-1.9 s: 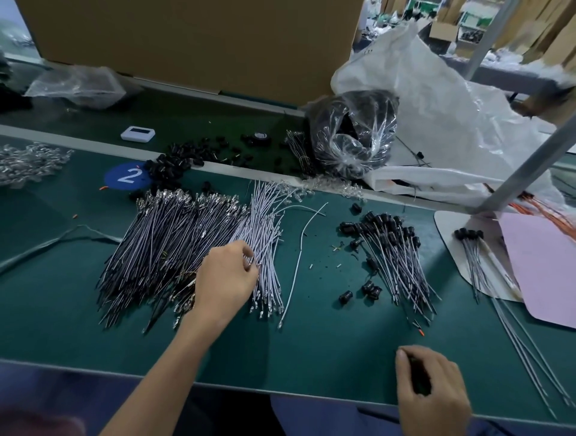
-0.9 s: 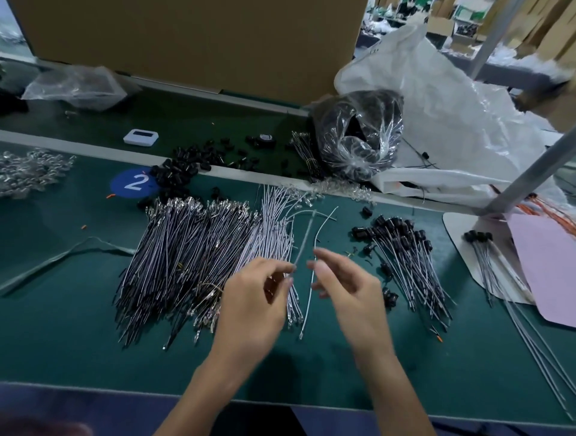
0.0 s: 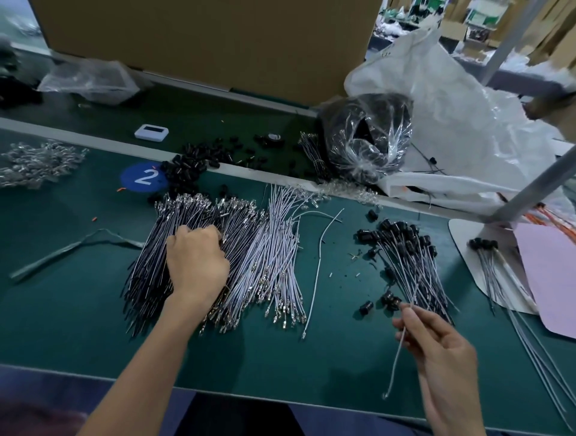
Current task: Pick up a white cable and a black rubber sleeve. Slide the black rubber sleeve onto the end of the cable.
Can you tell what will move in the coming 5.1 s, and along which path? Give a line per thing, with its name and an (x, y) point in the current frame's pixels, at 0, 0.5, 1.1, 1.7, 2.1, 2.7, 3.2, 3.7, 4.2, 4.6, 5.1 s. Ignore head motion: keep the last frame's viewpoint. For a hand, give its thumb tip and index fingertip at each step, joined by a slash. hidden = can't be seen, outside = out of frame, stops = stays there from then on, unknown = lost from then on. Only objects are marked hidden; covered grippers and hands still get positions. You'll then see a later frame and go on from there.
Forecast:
white cable with metal terminal: (402, 336) (388, 301) (326, 274) (431, 288) (469, 317) (359, 274) (338, 274) (335, 273) (326, 268) (325, 273) (322, 271)
black cable with metal terminal: hidden hidden (323, 263) (430, 288) (467, 314) (353, 280) (332, 280) (330, 281) (325, 273) stops
black rubber sleeve: (366, 308) (366, 308) (366, 308) (366, 308) (372, 303) (313, 268) (311, 271) (308, 272) (320, 271) (299, 256) (299, 256)
left hand: (220, 245)/(216, 234) (258, 240)/(264, 229) (319, 311)/(328, 313) (355, 312)/(367, 307) (374, 301)/(369, 294) (314, 273)/(315, 258) (312, 277)/(313, 264) (310, 277)/(311, 262) (317, 269)/(313, 259) (294, 257)/(291, 247) (293, 258)/(292, 247)
right hand: (407, 316)/(401, 305) (388, 281)/(379, 276) (321, 247)/(314, 251) (431, 262)/(426, 257) (463, 291)/(463, 288) (361, 283)/(363, 280) (339, 282)/(339, 282) (338, 279)/(336, 280) (323, 275)/(325, 275) (336, 285)/(337, 284) (331, 283)/(333, 281)

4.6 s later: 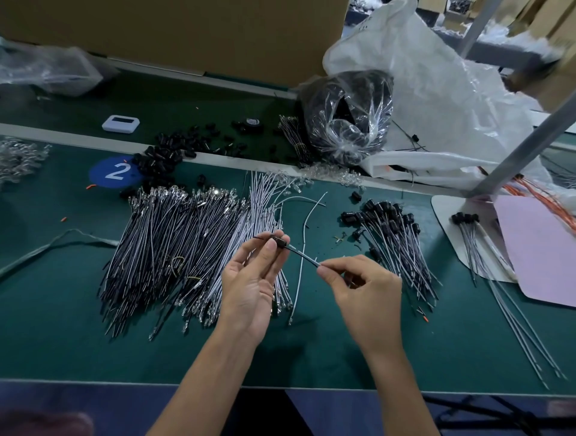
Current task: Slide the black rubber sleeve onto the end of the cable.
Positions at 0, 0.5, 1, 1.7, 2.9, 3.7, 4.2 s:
white cable with metal terminal: (307, 258) (304, 257) (303, 250) (299, 247) (320, 273) (295, 264) (296, 263)
black cable with metal terminal: (305, 258) (303, 258) (302, 251) (298, 248) (321, 282) (297, 273) (300, 275)
black rubber sleeve: (279, 243) (279, 243) (289, 241) (287, 243) (308, 222) (283, 217) (283, 224)
left hand: (274, 245)/(271, 234) (273, 246)/(272, 235) (285, 242)/(282, 231) (282, 241)/(288, 235) (283, 231)/(286, 222) (281, 223)/(285, 211) (279, 217)/(284, 209)
right hand: (318, 270)/(319, 268) (314, 268)/(315, 266) (305, 253)/(306, 252) (289, 245)/(288, 234) (313, 219)/(326, 223) (285, 239)/(278, 238) (285, 239)/(286, 241)

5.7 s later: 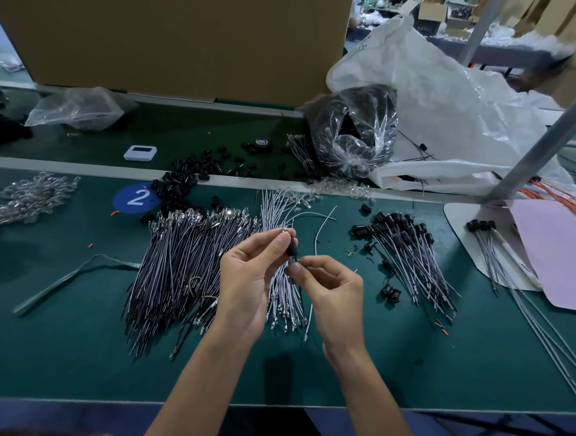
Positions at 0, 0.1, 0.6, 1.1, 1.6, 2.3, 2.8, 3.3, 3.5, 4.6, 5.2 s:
white cable with metal terminal: (294, 263) (293, 263) (292, 264) (291, 266) (294, 268) (296, 270) (300, 268) (298, 270) (296, 271) (294, 271) (292, 274)
black cable with metal terminal: (296, 263) (295, 263) (294, 264) (293, 266) (296, 268) (298, 270) (301, 268) (300, 270) (298, 271) (296, 271) (294, 274)
left hand: (287, 241)/(290, 233) (288, 242)/(290, 234) (284, 244)/(287, 236) (285, 245)/(288, 235) (295, 261)/(289, 236) (302, 264)/(297, 229) (309, 259)/(305, 241) (297, 249)/(293, 228) (289, 254)/(288, 234) (304, 277)/(298, 243) (298, 274)/(293, 240)

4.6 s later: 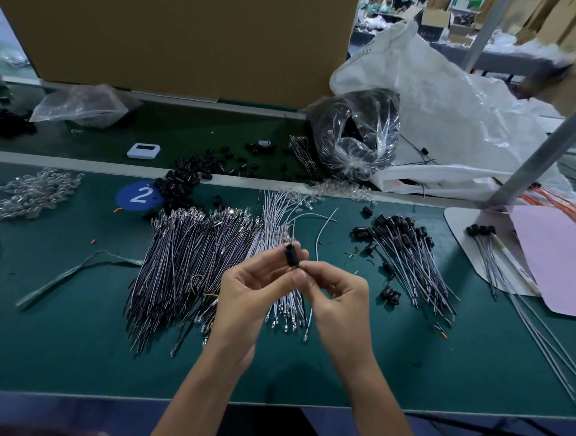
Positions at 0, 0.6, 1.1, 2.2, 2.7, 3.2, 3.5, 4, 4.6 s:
white cable with metal terminal: (296, 271) (294, 274) (294, 274) (295, 276) (295, 274) (298, 277) (298, 283) (295, 277) (289, 241)
black cable with metal terminal: (298, 271) (296, 274) (296, 274) (296, 276) (297, 274) (299, 277) (300, 283) (297, 277) (292, 251)
black rubber sleeve: (292, 256) (287, 254) (286, 253) (290, 264) (287, 261) (292, 264) (292, 268) (290, 264) (281, 213)
left hand: (307, 276)/(301, 243) (301, 273)/(297, 240) (299, 270)/(296, 241) (297, 269)/(292, 244) (284, 250)/(282, 237) (293, 263)/(287, 245) (290, 263)/(285, 247) (290, 259)/(285, 249) (277, 203)/(276, 198)
right hand: (291, 270)/(291, 265) (291, 273)/(286, 267) (289, 276)/(284, 269) (289, 276)/(288, 273) (289, 277)/(286, 275) (291, 279)/(288, 278) (290, 285)/(285, 282) (290, 280)/(289, 273) (280, 228)/(279, 223)

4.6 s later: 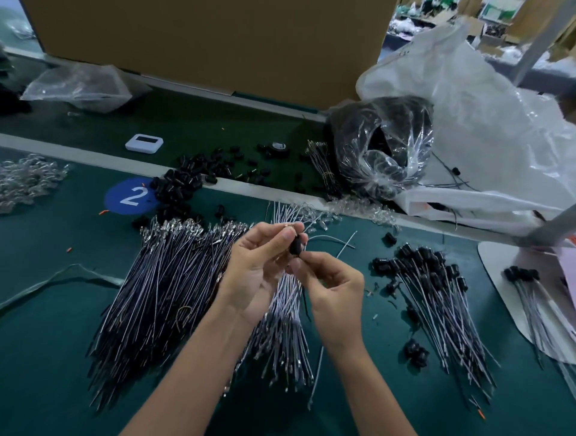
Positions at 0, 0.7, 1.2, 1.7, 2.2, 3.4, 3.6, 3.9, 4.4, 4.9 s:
white cable with metal terminal: (302, 283) (318, 291) (318, 287) (314, 270) (306, 271) (315, 276) (315, 273) (319, 293) (320, 282) (322, 287)
black cable with metal terminal: (305, 297) (319, 300) (320, 296) (315, 270) (306, 271) (316, 278) (316, 275) (320, 299) (322, 283) (324, 288)
black rubber sleeve: (295, 245) (309, 244) (307, 239) (308, 242) (301, 241) (314, 247) (310, 244) (318, 252) (318, 249) (322, 254)
left hand: (293, 236)/(291, 230) (310, 252)/(308, 227) (318, 252)/(318, 228) (320, 255)/(318, 229) (314, 252)/(306, 219) (330, 256)/(324, 235) (318, 254)/(320, 243) (325, 261)/(328, 254) (326, 257)/(329, 247) (329, 265)/(330, 253)
right hand: (291, 260)/(291, 255) (307, 260)/(304, 255) (308, 263)/(307, 259) (306, 266)/(305, 268) (296, 273)/(300, 276) (299, 272)/(298, 278) (301, 268)/(296, 271) (315, 265)/(306, 266) (311, 267)/(303, 267) (314, 270)/(308, 273)

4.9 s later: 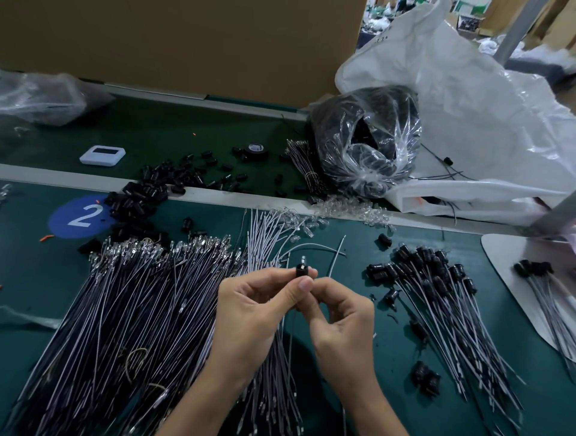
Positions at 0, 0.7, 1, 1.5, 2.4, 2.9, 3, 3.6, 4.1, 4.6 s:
white cable with metal terminal: (306, 310) (310, 328) (306, 318) (307, 321) (302, 323) (302, 321) (302, 321) (289, 314) (289, 332) (290, 332)
black cable with metal terminal: (308, 312) (312, 334) (307, 323) (309, 326) (304, 328) (305, 326) (305, 326) (294, 316) (292, 344) (291, 344)
black rubber sleeve: (302, 271) (298, 267) (295, 266) (294, 277) (287, 275) (285, 277) stops
left hand: (309, 285)/(311, 269) (319, 281)/(311, 259) (305, 271)/(299, 240) (298, 278)/(296, 261) (288, 265)/(281, 244) (288, 274)/(277, 250) (283, 274)/(277, 251) (282, 271)/(275, 249) (284, 264)/(269, 227) (285, 265)/(267, 222)
right hand: (294, 290)/(288, 294) (294, 284)/(284, 283) (289, 284)/(279, 286) (289, 286)/(282, 287) (287, 290)/(277, 291) (283, 290)/(276, 279) (284, 289)/(276, 278) (281, 291)/(273, 282) (280, 294)/(271, 293) (282, 293)/(273, 292)

